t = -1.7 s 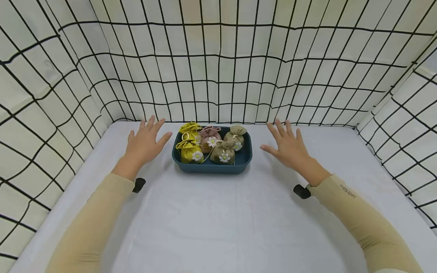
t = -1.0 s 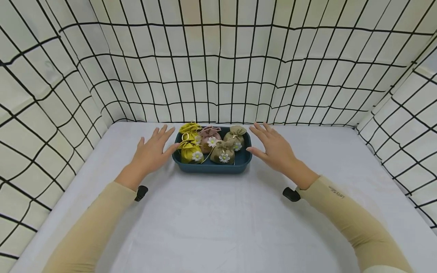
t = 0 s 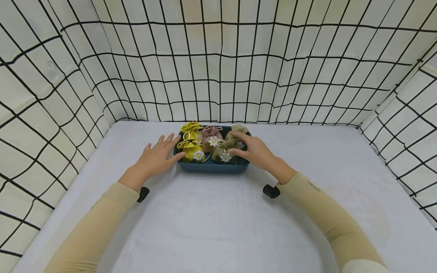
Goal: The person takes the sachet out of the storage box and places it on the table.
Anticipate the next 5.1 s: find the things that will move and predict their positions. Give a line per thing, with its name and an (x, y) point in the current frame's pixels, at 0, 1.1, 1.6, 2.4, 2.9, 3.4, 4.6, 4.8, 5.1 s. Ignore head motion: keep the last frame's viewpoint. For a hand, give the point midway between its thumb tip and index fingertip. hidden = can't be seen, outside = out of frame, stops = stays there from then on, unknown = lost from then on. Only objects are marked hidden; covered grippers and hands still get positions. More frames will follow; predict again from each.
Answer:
beige sachet with white flower: (224, 152) (223, 152) (223, 152) (222, 152) (222, 151) (224, 147) (235, 141) (239, 139) (246, 139)
right hand: (221, 142) (217, 147) (216, 151) (216, 151) (215, 149) (218, 144) (228, 139) (233, 138) (241, 137)

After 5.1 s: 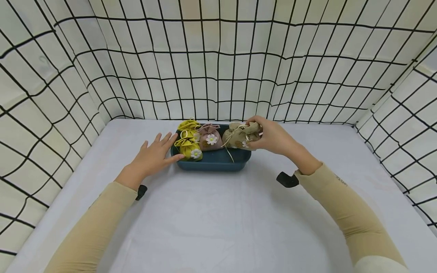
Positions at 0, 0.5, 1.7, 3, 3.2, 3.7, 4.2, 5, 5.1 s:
beige sachet with white flower: (244, 137) (258, 133) (275, 132) (283, 134) (283, 134) (282, 136) stops
right hand: (238, 136) (252, 131) (268, 131) (276, 131) stops

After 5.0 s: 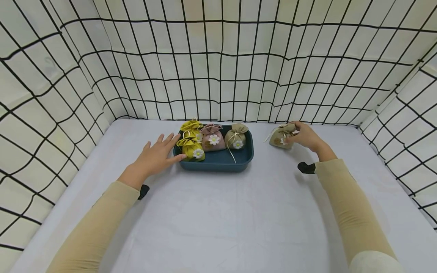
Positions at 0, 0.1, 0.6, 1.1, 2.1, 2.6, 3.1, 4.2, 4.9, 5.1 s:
right hand: (276, 133) (276, 134) (277, 132) (279, 134) (297, 121) (289, 113) (264, 115) (201, 142) (191, 144) (188, 145)

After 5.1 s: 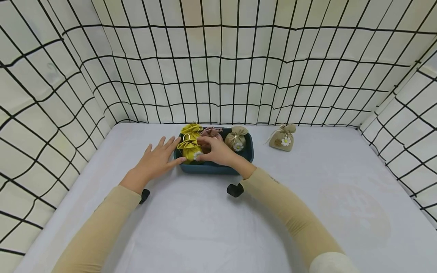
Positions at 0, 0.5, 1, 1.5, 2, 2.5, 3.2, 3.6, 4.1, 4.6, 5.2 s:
yellow sachet with white flower: (191, 152) (191, 151) (191, 151) (192, 150) (197, 148) (203, 150) (216, 147) (224, 146) (235, 147) (248, 146) (267, 145)
right hand: (188, 148) (185, 153) (185, 151) (186, 149) (192, 144) (198, 148) (210, 145) (218, 146) (228, 146) (243, 147) (261, 145)

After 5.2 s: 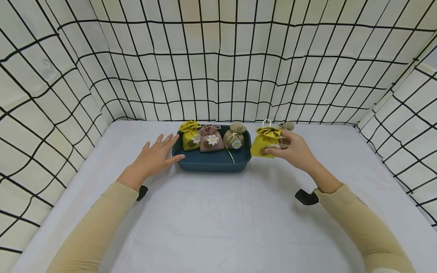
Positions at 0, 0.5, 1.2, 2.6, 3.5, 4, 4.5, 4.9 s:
yellow sachet with white flower: (266, 143) (277, 144) (292, 143) (307, 141) (306, 139) stops
right hand: (260, 142) (271, 143) (287, 143) (301, 140) (300, 137) (298, 136) (297, 137) (302, 138)

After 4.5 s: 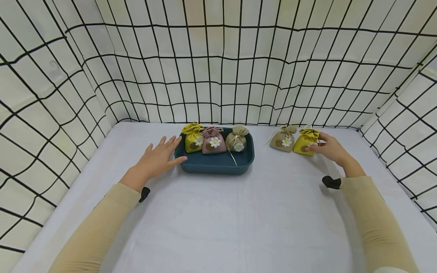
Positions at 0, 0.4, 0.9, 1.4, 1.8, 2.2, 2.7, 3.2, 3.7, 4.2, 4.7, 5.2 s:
right hand: (299, 140) (305, 141) (314, 139) (315, 138) (307, 135) (288, 134) (266, 136) (249, 135) (240, 130) (235, 129) (231, 132) (229, 135)

